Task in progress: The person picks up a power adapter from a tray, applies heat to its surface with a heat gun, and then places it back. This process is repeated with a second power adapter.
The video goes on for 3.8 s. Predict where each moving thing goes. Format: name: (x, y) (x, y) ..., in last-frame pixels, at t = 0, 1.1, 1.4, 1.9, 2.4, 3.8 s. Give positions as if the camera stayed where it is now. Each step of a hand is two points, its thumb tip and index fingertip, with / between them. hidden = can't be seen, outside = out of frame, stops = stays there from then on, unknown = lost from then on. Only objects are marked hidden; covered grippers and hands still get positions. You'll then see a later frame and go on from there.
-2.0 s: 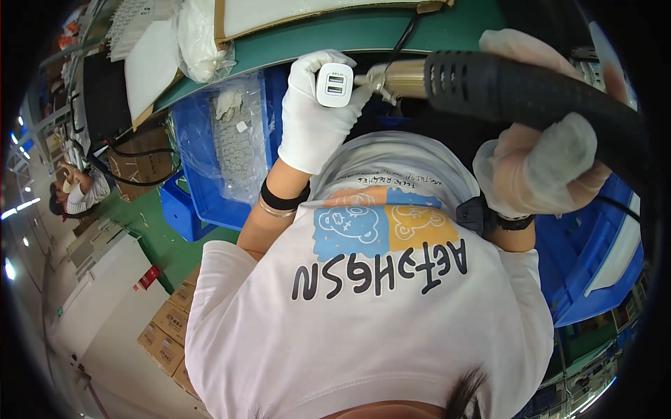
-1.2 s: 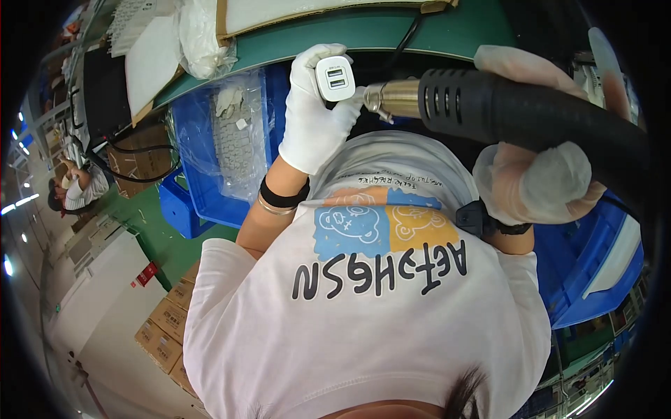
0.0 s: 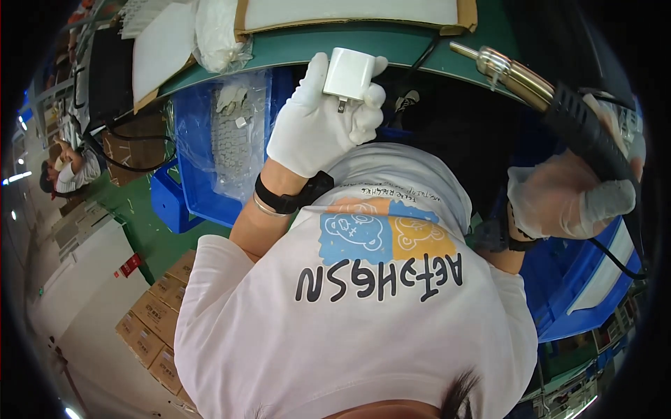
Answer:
black heat gun with metal nozzle: (575, 120) (575, 120) (576, 128) (579, 138) (572, 132) (571, 117)
white USB power adapter: (348, 75) (299, 57) (153, 36) (164, 1) hidden hidden
white USB power adapter: hidden hidden outside outside outside (355, 80)
left hand: (310, 56)/(382, 68) (323, 79)/(285, 36) (164, 38)/(150, 25) (167, 12)/(157, 2) outside (367, 112)/(348, 55)
right hand: (621, 205)/(621, 120) (625, 180)/(621, 115) (621, 183)/(619, 128) (624, 188)/(622, 132) (623, 191)/(622, 128) (606, 216)/(588, 100)

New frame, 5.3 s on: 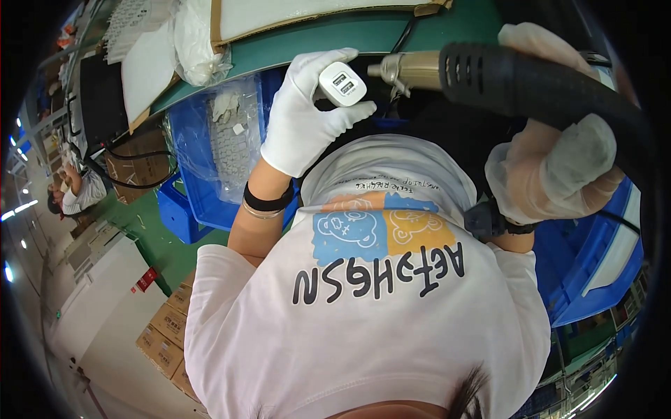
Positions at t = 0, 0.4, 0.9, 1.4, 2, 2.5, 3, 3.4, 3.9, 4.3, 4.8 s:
black heat gun with metal nozzle: (514, 82) (513, 80) (493, 86) (497, 82) (492, 87) (493, 90) (491, 97) (493, 80) (486, 92) (493, 87) (492, 93)
left hand: (366, 107)/(348, 67) (371, 94)/(349, 63) (368, 90)/(349, 61) (366, 94)/(349, 60) (366, 98)/(337, 55) stops
right hand: (587, 168)/(579, 51) (573, 152)/(581, 36) (562, 151)/(578, 27) (569, 155)/(584, 46) unknown

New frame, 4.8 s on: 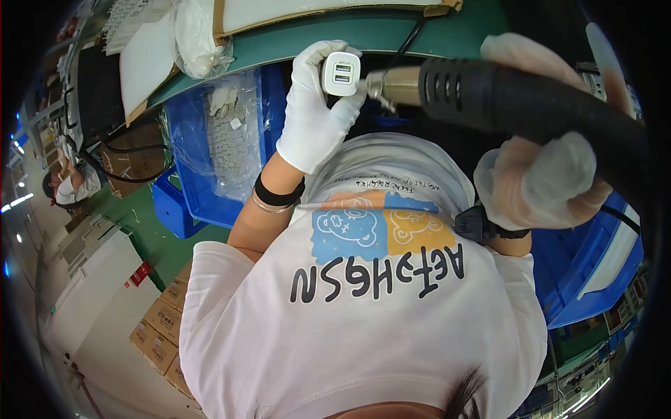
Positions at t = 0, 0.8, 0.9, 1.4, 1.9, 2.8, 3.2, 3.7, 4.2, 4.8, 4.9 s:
black heat gun with metal nozzle: (493, 96) (490, 114) (508, 83) (502, 83) (519, 85) (493, 105) (489, 89) (480, 88) (494, 102) (501, 109) (520, 88)
left hand: (360, 96)/(337, 49) (358, 93)/(336, 46) (358, 94)/(336, 46) (361, 92)/(334, 47) (365, 95)/(339, 47) (366, 95)/(349, 45) (368, 95)/(348, 47) (370, 95)/(345, 47) (366, 94)/(343, 47) (370, 94)/(341, 42) (367, 95)/(344, 48)

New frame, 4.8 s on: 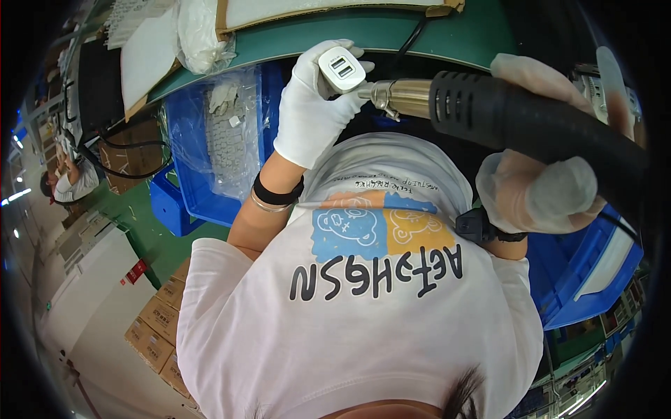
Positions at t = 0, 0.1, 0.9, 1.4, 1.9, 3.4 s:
black heat gun with metal nozzle: (503, 113) (522, 92) (568, 92) (577, 104) (584, 118) (567, 75)
white USB power adapter: (342, 69) (340, 72) (307, 60) (197, 56) (145, 20) hidden
left hand: (372, 95)/(345, 43) (370, 96)/(348, 49) (327, 72)/(306, 40) (217, 62)/(188, 39) (152, 23)/(143, 16) outside
right hand: (573, 165)/(586, 64) (588, 165)/(592, 67) (624, 174)/(612, 96) (631, 178)/(614, 100) (629, 181)/(619, 113) unknown

